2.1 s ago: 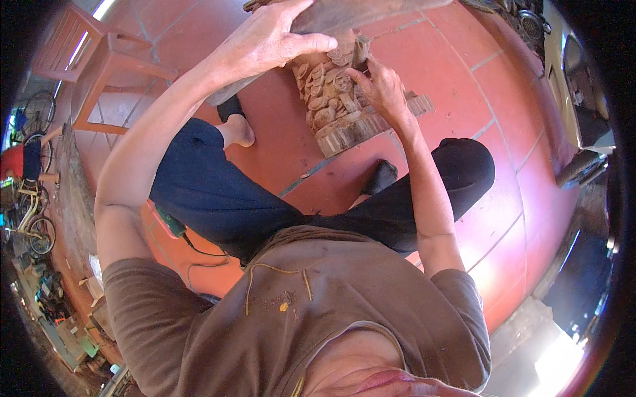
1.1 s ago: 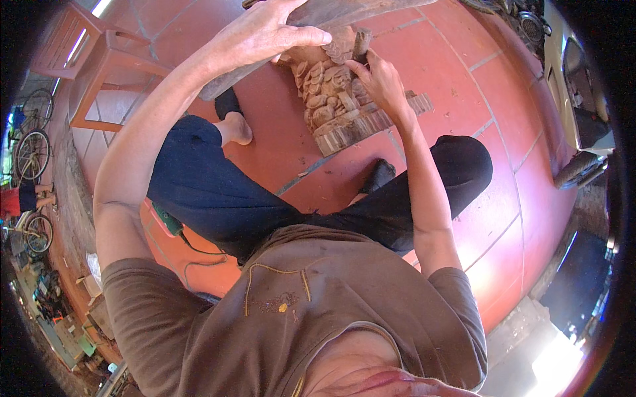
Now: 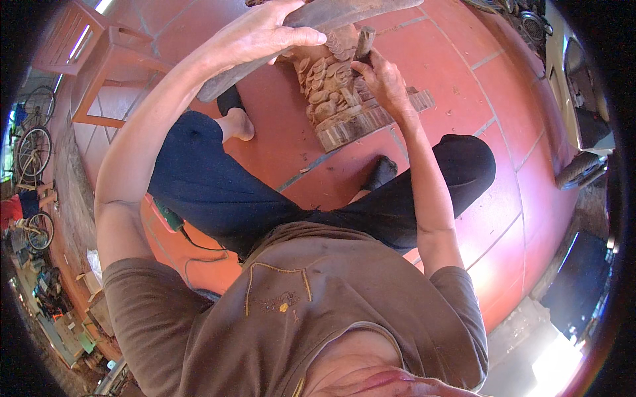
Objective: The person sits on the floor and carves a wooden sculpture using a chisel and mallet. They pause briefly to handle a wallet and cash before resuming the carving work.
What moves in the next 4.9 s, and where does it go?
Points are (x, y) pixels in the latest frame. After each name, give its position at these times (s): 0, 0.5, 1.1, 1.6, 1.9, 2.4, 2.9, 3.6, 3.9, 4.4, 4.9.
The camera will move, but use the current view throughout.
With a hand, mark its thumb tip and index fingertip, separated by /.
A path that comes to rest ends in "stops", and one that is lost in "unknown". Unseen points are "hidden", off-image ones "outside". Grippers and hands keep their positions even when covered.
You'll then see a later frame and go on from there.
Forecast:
long flat wooden mallet: (303, 22) (303, 21) (283, 36) (295, 38) (284, 26) (301, 35) (296, 33) (309, 39) (316, 55) (317, 64) (320, 54)
wooden-handled chisel: (362, 52) (356, 50) (347, 48) (348, 52) (357, 55) (358, 57) (362, 61) (364, 68) (366, 72) (366, 79) (377, 76)
left hand: (323, 37)/(300, 16) (326, 38)/(297, 12) (316, 42)/(299, 20) (309, 53)/(298, 39) (326, 32)/(306, 17) (320, 50)/(311, 26) (325, 50)/(311, 25) (339, 64)/(329, 21) (326, 73)/(315, 37) (326, 82)/(316, 41) (325, 77)/(308, 40)
right hand: (354, 63)/(363, 57) (348, 62)/(362, 58) (339, 61)/(353, 55) (339, 63)/(354, 54) (348, 67)/(362, 60) (349, 69)/(362, 59) (352, 73)/(364, 66) (354, 81)/(367, 70) (356, 82)/(367, 71) (357, 88)/(368, 77) (366, 87)/(372, 76)

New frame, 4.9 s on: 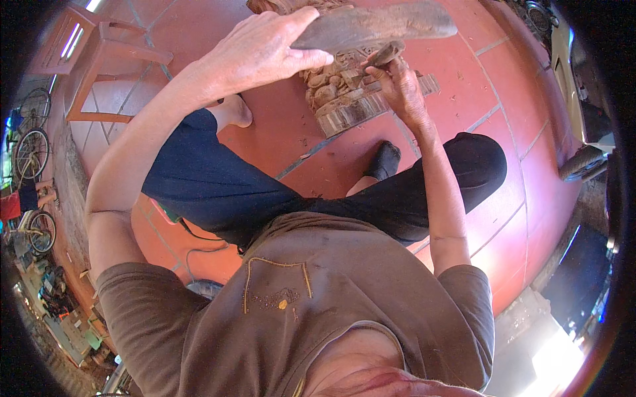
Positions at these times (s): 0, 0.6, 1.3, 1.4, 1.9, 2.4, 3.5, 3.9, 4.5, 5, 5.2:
long flat wooden mallet: (318, 36) (286, 15) (316, 16) (329, 17) (330, 5) (342, 5) (344, 6) hidden hidden hidden hidden
left hand: (324, 60)/(305, 21) (344, 16)/outside (344, 35)/(321, 19) (352, 37)/(324, 24) (364, 15)/(330, 18) (368, 23)/(341, 19) (372, 23)/(344, 21) unknown

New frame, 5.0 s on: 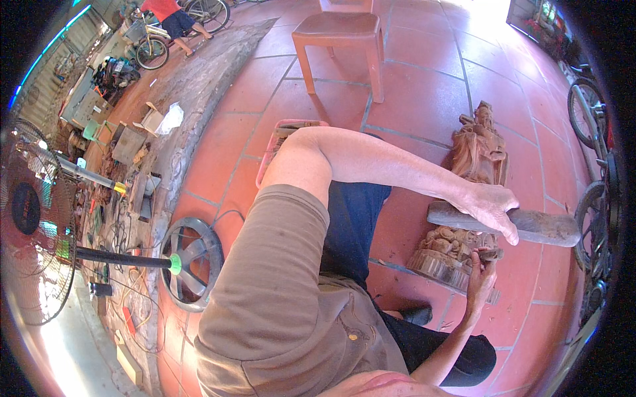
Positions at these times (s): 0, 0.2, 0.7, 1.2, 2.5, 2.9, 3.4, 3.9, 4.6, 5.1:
long flat wooden mallet: hidden hidden (499, 197) (491, 212) (476, 221) (473, 223) (463, 251) (469, 248) (464, 227) (455, 232)
wooden-handled chisel: (484, 255) (482, 256) (482, 256) (500, 245) (491, 258) (486, 257) (481, 260) (480, 255) (486, 260) (473, 257)
right hand: (475, 253)/(479, 249) (475, 254)/(479, 250) (473, 254)/(478, 253) (488, 246)/(494, 245) (481, 257)/(487, 255) (476, 257)/(484, 256) (472, 258)/(481, 261) (470, 256)/(480, 259) (476, 255)/(483, 255) (467, 257)/(477, 254)

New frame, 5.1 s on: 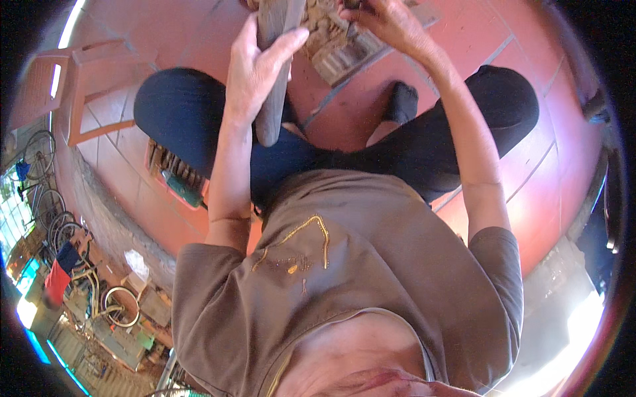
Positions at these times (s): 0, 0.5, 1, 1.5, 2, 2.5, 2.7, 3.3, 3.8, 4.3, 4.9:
long flat wooden mallet: (279, 25) (283, 21) (297, 25) (298, 29) (296, 39) (282, 38) (277, 55) (271, 68) (279, 65) (281, 63) (289, 54)
wooden-handled chisel: (352, 8) (344, 6) (339, 7) (342, 6) (343, 6) outside outside (383, 5) (401, 19) (394, 21) (386, 15)
left hand: (302, 33)/(290, 28) (306, 29)/(293, 23) (310, 50)/(286, 36) (311, 56)/(285, 40) (316, 68)/(289, 49) (300, 64)/(287, 55) (292, 61)/(288, 58) (284, 59)/(281, 64) (293, 61)/(289, 58) (298, 63)/(290, 64) (308, 62)/(297, 59)
right hand: (347, 16)/(351, 2) (339, 20)/(339, 7) (339, 20)/(346, 6) (337, 25)/(347, 11) (337, 24)/(346, 10) (350, 6)/outside (366, 1)/outside (366, 9)/(379, 8) (383, 19)/(392, 15) (378, 22)/(389, 15) (371, 18)/(383, 11)

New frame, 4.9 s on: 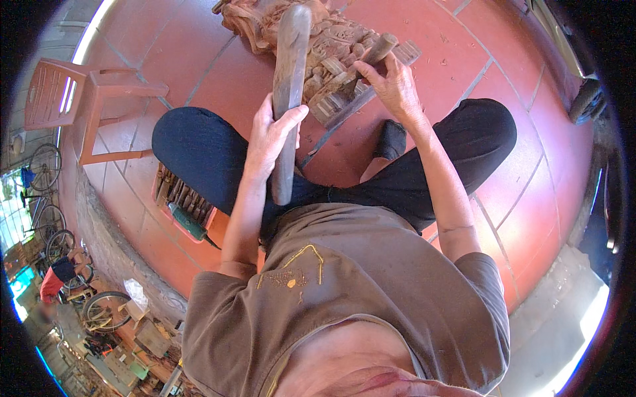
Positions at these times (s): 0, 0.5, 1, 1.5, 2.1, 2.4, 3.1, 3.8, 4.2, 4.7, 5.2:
long flat wooden mallet: (288, 99) (311, 71) (316, 64) (297, 44) (309, 48) (303, 45) (299, 36) (322, 68) (325, 69) (310, 48) (332, 56)
wooden-handled chisel: (370, 60) (363, 67) (362, 66) (368, 55) (359, 57) (363, 53) (369, 53) (368, 64) (376, 67) (389, 61) (388, 61)
left hand: (304, 107)/(295, 104) (328, 90)/(313, 46) (330, 83)/(317, 38) (335, 60)/(317, 27) (319, 69)/(307, 26) (330, 67)/(310, 23) (339, 56)/(321, 9) (333, 90)/(310, 47) (335, 85)/(312, 49) (342, 71)/(316, 28) (353, 81)/(321, 52)
right hand: (357, 64)/(367, 56) (349, 65)/(359, 54) (346, 68)/(360, 57) (356, 60)/(363, 54) (347, 61)/(359, 51) (350, 60)/(360, 49) (355, 58)/(364, 53) (355, 67)/(366, 55) (360, 64)/(371, 55) (375, 62)/(382, 57) (372, 67)/(376, 62)

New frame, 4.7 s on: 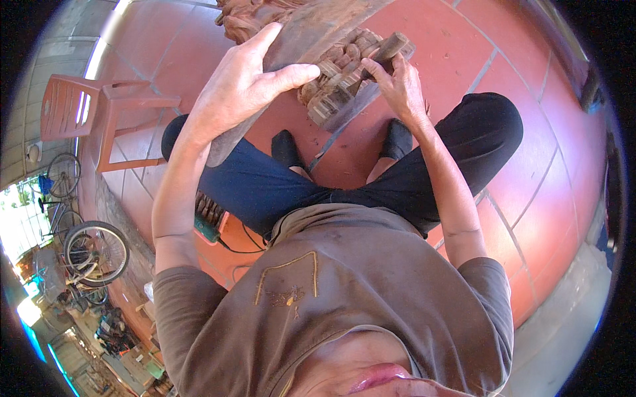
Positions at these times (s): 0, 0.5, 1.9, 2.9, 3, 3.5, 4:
long flat wooden mallet: (286, 55) (311, 59) (322, 71) (290, 66) (287, 64) (287, 64) (289, 44)
wooden-handled chisel: (380, 58) (380, 58) (384, 58) (380, 56) (381, 54) (362, 56) (349, 49)
left hand: (316, 73)/(293, 35) (331, 81)/(303, 56) (338, 86)/(318, 67) (306, 78)/(284, 64) (303, 77)/(273, 56) (303, 77)/(274, 56) (322, 55)/(300, 33)
right hand: (365, 60)/(374, 55) (364, 66)/(369, 60) (369, 59)/(374, 51) (367, 62)/(375, 59) (365, 58)/(373, 56) (347, 60)/(359, 52) (336, 59)/(350, 48)

